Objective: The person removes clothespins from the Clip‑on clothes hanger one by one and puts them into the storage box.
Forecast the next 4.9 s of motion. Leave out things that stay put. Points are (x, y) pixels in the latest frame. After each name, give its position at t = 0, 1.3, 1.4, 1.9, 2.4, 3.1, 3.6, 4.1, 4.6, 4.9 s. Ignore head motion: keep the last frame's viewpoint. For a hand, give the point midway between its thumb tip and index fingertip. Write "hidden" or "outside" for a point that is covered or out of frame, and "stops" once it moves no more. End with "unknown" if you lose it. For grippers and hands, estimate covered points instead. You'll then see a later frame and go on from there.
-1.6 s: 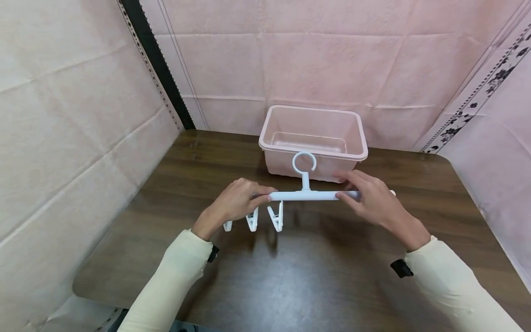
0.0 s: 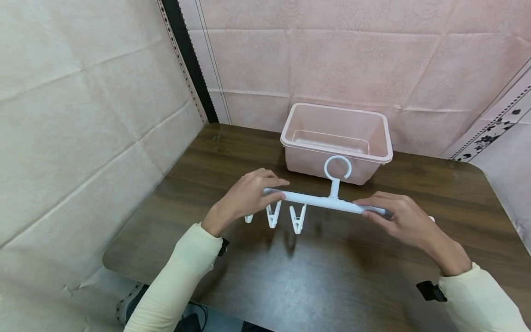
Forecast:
white plastic clothes hanger: (334, 202) (346, 198) stops
white clothespin: (249, 218) (260, 201) (260, 200) (261, 199) (262, 196) (259, 192) (257, 191) (258, 192) stops
white clothespin: (273, 216) (284, 207) (284, 207) (285, 206) (285, 205) (285, 205) (286, 205) (285, 205) (290, 206) (291, 203)
white clothespin: (298, 220) (309, 215) (309, 215) (309, 214) (309, 213) (310, 213) (310, 213) (310, 213) (308, 211) (309, 209)
left hand: (285, 191) (259, 187) (257, 188) (257, 193) (260, 197) (257, 192) (254, 187) (255, 194) stops
right hand: (358, 210) (371, 209) stops

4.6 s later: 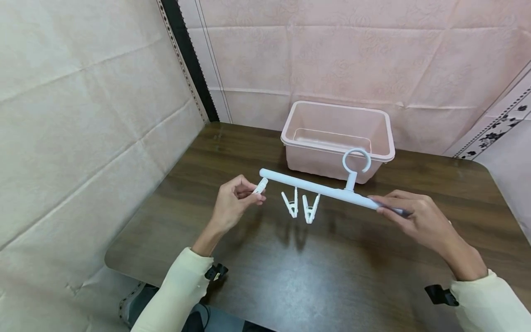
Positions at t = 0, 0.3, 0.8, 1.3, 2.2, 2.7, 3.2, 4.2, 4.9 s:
white clothespin: (261, 187) (260, 187) (257, 188) (256, 177) (275, 145) (288, 134) (289, 136) hidden hidden
left hand: (257, 193) (257, 196) (253, 196) (255, 178) (278, 144) (288, 136) (292, 136) (295, 134) (304, 141)

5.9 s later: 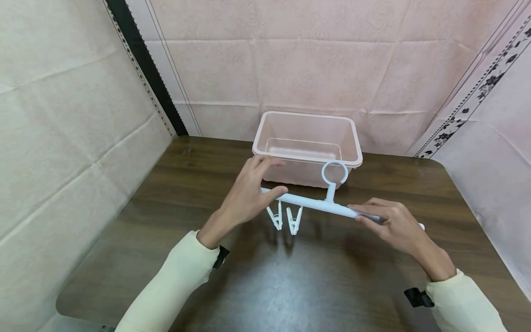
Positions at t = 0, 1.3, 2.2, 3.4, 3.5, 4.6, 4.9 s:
left hand: (284, 177) (274, 209) (275, 210) (272, 213) (273, 214) (278, 215) (278, 215)

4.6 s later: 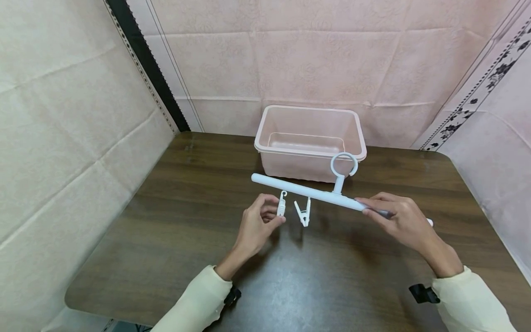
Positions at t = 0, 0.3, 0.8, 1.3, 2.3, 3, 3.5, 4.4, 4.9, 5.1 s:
white clothespin: (281, 206) (282, 206) (281, 204) (280, 186) (272, 151) (285, 135) (288, 137) hidden hidden hidden
left hand: (281, 211) (281, 211) (282, 207) (281, 190) (273, 153) (285, 138) (288, 137) stops

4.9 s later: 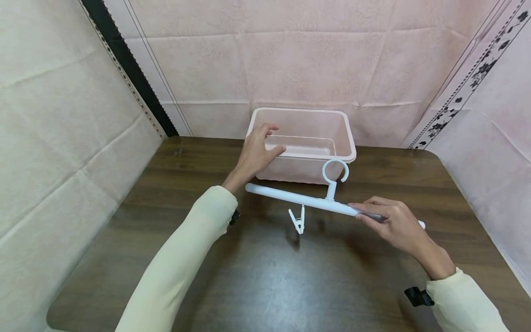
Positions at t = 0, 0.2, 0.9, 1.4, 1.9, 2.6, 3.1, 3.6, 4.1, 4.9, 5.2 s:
white clothespin: (298, 221) (298, 220) (298, 218) (298, 215) (298, 214) (295, 212) (292, 211) (292, 213) (292, 215) (291, 210) (292, 210)
left hand: (279, 138) (280, 140) (286, 164) (290, 187) (293, 210) (294, 211) (291, 212) (290, 209) (290, 213) stops

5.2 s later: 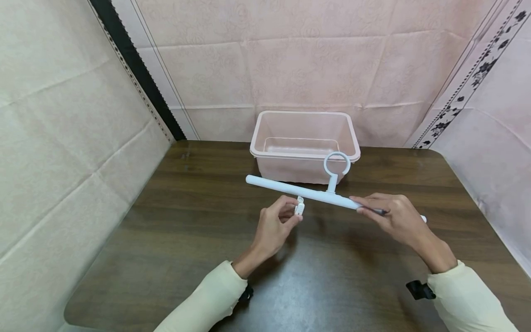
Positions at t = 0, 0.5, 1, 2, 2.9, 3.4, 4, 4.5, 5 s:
white plastic clothes hanger: (330, 196) (331, 196) (330, 199) (331, 203) (330, 211) (328, 212) (323, 216) (312, 226) (303, 239)
white clothespin: (300, 207) (299, 211) (304, 216) (282, 153) (279, 141) hidden hidden hidden hidden
left hand: (300, 212) (299, 217) (303, 217) (282, 156) (276, 140) (277, 134) (284, 144) (288, 165) (291, 170)
right hand: (354, 205) (355, 206) (352, 208) (355, 211) (355, 217) (352, 218) (347, 221) (336, 231) (325, 242)

